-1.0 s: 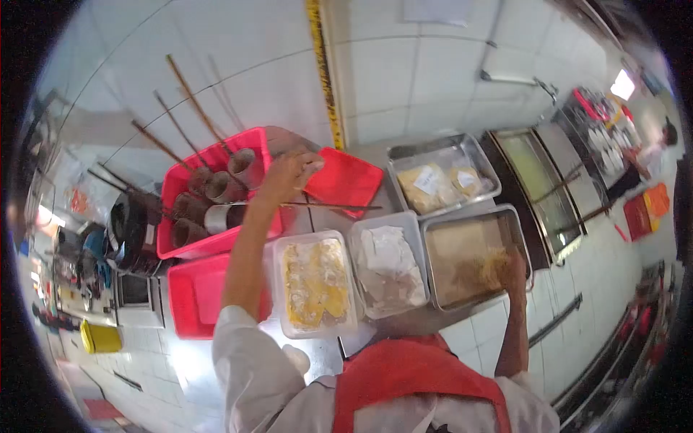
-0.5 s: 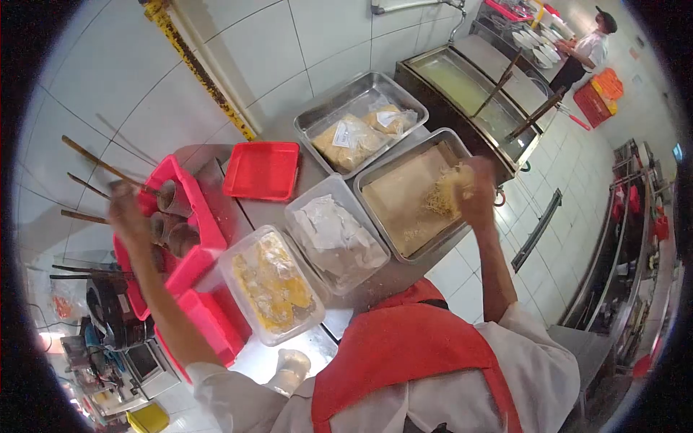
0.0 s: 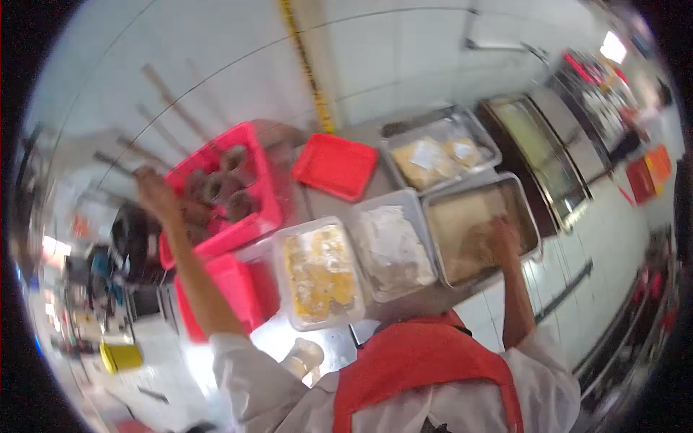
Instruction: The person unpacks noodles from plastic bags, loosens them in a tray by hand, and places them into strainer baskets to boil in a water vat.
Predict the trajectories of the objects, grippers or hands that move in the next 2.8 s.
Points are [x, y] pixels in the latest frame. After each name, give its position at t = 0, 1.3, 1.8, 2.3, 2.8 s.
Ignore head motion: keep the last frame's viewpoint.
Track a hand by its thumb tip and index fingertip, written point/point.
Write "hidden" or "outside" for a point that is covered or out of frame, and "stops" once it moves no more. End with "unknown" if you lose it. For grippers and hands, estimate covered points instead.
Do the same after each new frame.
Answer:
bundle of yellow noodles: [483, 240] [228, 175] [234, 212] [246, 207] hidden
long-handled metal strainer basket: [237, 206] [194, 230] [185, 224] [242, 206] [309, 143]
left hand: [146, 178]/[151, 174] [144, 164]/[153, 167] [141, 163]/[150, 165] [148, 182]/[143, 173] outside
right hand: [488, 239]/[494, 218] [235, 189]/[221, 166] [231, 193]/[224, 187] [272, 183]/[271, 173] [549, 329]/[548, 327]

